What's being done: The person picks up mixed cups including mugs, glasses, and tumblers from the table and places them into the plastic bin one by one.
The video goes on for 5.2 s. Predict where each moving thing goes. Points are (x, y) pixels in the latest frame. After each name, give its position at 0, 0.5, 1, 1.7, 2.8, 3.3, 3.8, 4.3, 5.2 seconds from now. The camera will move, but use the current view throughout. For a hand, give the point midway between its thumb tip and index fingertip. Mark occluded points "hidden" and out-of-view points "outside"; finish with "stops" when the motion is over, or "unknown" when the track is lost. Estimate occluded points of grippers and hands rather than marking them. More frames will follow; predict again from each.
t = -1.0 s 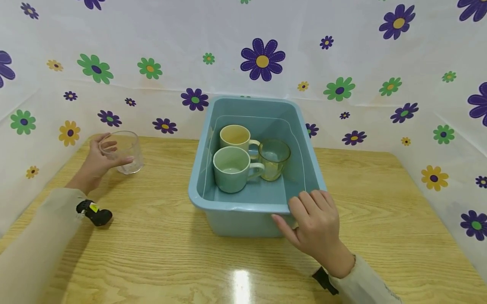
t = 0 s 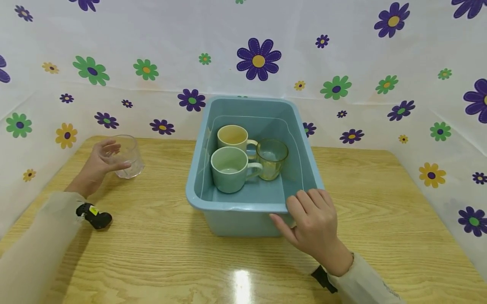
clear plastic tumbler: (125, 157) (127, 158) (126, 153) (125, 149) (138, 141) (154, 145) (173, 143) (204, 144) (254, 138)
left hand: (123, 150) (126, 150) (124, 144) (125, 140) (137, 134) (155, 138) (174, 135) (205, 138) (249, 131)

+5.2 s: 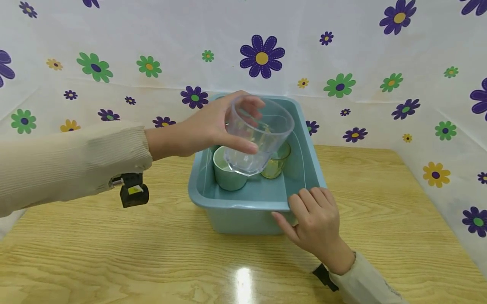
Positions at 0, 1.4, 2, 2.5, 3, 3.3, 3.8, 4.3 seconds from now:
clear plastic tumbler: (256, 136) (279, 156) (279, 167) (275, 175) (269, 184) (269, 186) (272, 187) hidden
left hand: (252, 128) (276, 156) (276, 164) (271, 172) (267, 178) (265, 180) (265, 182) unknown

